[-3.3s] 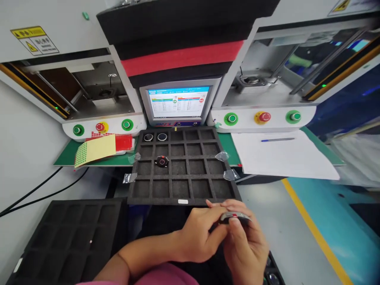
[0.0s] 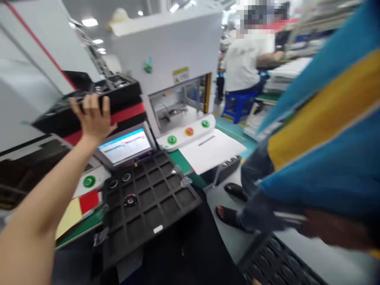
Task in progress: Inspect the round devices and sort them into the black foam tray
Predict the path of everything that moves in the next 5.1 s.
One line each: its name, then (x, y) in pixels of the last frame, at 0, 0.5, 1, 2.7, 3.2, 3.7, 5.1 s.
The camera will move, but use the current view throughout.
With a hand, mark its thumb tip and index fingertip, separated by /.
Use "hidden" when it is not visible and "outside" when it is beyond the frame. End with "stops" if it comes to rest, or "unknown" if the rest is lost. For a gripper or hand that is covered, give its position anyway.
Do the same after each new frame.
silver-rimmed round watch: hidden hidden (224, 242) (151, 211) (153, 202) (170, 209) (154, 186)
silver-rimmed round watch: (131, 200) (131, 200) (131, 200) (131, 200) (125, 195) (133, 206) (136, 198)
left hand: (121, 120)/(106, 96) (115, 120)/(103, 98) (168, 245)/(173, 231) (146, 209)/(154, 208) (131, 190)/(133, 181) (126, 207)/(129, 202) (137, 203)/(134, 196)

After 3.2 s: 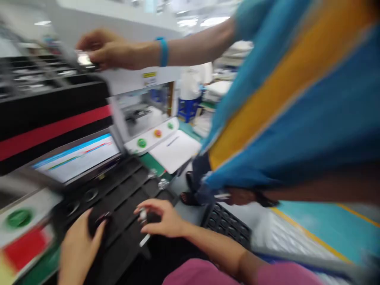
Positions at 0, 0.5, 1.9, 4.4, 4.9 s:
silver-rimmed round watch: (148, 217) (160, 217) (133, 198) stops
silver-rimmed round watch: (100, 219) (113, 227) (113, 217) stops
grey round watch: (142, 118) (142, 118) (142, 118) (160, 143) (167, 149)
left hand: (111, 211)/(110, 199) (104, 234)/(106, 226) (116, 223)/(110, 216) unknown
right hand: (143, 237)/(138, 212) (156, 230)/(154, 214) (137, 201)/(130, 194) (156, 149)/(161, 142) (161, 152)/(165, 148)

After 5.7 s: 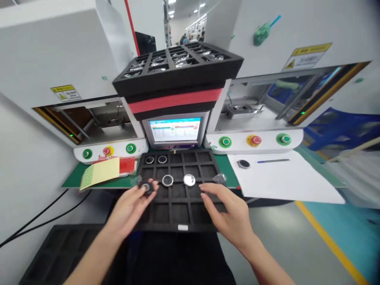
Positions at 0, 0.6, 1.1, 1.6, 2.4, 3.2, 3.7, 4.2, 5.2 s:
black round watch: (146, 188) (163, 276) (167, 238) (166, 231) (176, 212) (184, 196) (186, 205) (187, 207) (270, 242)
clear protective film: (219, 178) (219, 178) (219, 178) (219, 178) (219, 178) (225, 183) (194, 206) (198, 206) hidden
small red sticker: hidden hidden hidden hidden hidden (240, 171) (206, 185) (231, 190) (235, 221)
left hand: (146, 186)/(151, 181) (179, 254)/(184, 245) (175, 242)/(182, 232) (174, 235)/(182, 228) (181, 219)/(187, 213) (188, 196)/(188, 197) (181, 196)/(194, 201) (189, 212)/(191, 205) (215, 240)/(215, 231)
right hand: (206, 192)/(201, 190) (188, 253)/(185, 261) (181, 240)/(183, 242) (182, 234)/(181, 241) (187, 220)/(185, 222) (227, 181)/(240, 172) (196, 205)/(209, 187) (214, 200)/(232, 193) (227, 245)/(230, 222)

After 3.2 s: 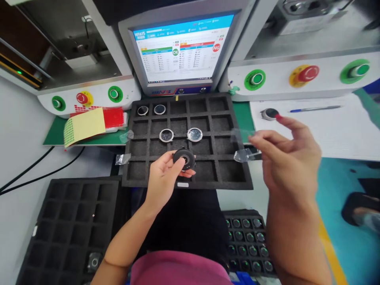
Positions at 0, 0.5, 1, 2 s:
black round watch: (184, 160) (195, 168) (194, 173) (224, 196)
clear protective film: (243, 136) (196, 169) (201, 168) hidden
small red sticker: (278, 117) (224, 139) (268, 147) (249, 184)
left hand: (190, 155)/(188, 157) (180, 158)/(197, 162) (189, 176)/(193, 169) (217, 200)/(217, 191)
right hand: (250, 134)/(275, 119) (203, 170)/(226, 143) (231, 162)/(265, 150) (238, 212)/(243, 184)

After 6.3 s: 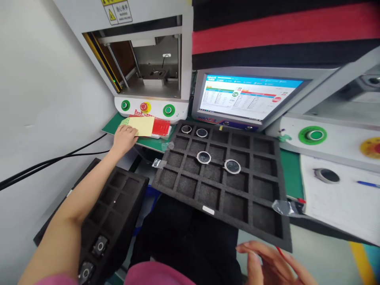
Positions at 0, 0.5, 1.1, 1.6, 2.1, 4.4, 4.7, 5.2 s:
yellow sheet of green dot stickers: (137, 126) (140, 120) (137, 106) (254, 205) (237, 203) (140, 206) (114, 217) (114, 221)
small red sticker: (279, 251) hidden hidden (343, 215) hidden (154, 193) (100, 160) hidden
left hand: (136, 137)/(138, 134) (142, 131)/(141, 133) (138, 110)/(136, 111) (240, 239)/(248, 218) (233, 191)/(225, 192) (138, 199)/(148, 185) (113, 206)/(123, 199) (116, 214)/(127, 206)
right hand: (247, 248)/(283, 248) (252, 245)/(279, 244) (254, 240)/(279, 235) (272, 221)/(338, 211) unknown

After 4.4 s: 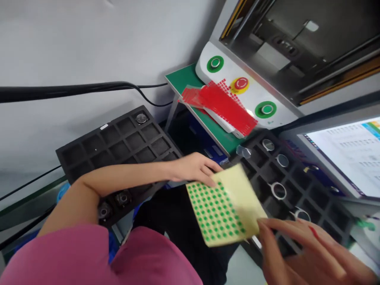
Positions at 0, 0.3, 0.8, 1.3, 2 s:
yellow sheet of green dot stickers: (224, 206) (162, 185) (154, 186) (154, 184) (164, 174)
small red sticker: (313, 232) (178, 112) hidden hidden hidden
left hand: (214, 191)/(225, 179) (161, 171)/(169, 168) (155, 178)/(167, 176) (157, 178)/(171, 175) (163, 172)/(160, 167)
right hand: (243, 217)/(301, 211) (168, 131)/(179, 118) (138, 122)/(138, 112) (138, 120)/(135, 112) (138, 123)/(138, 121)

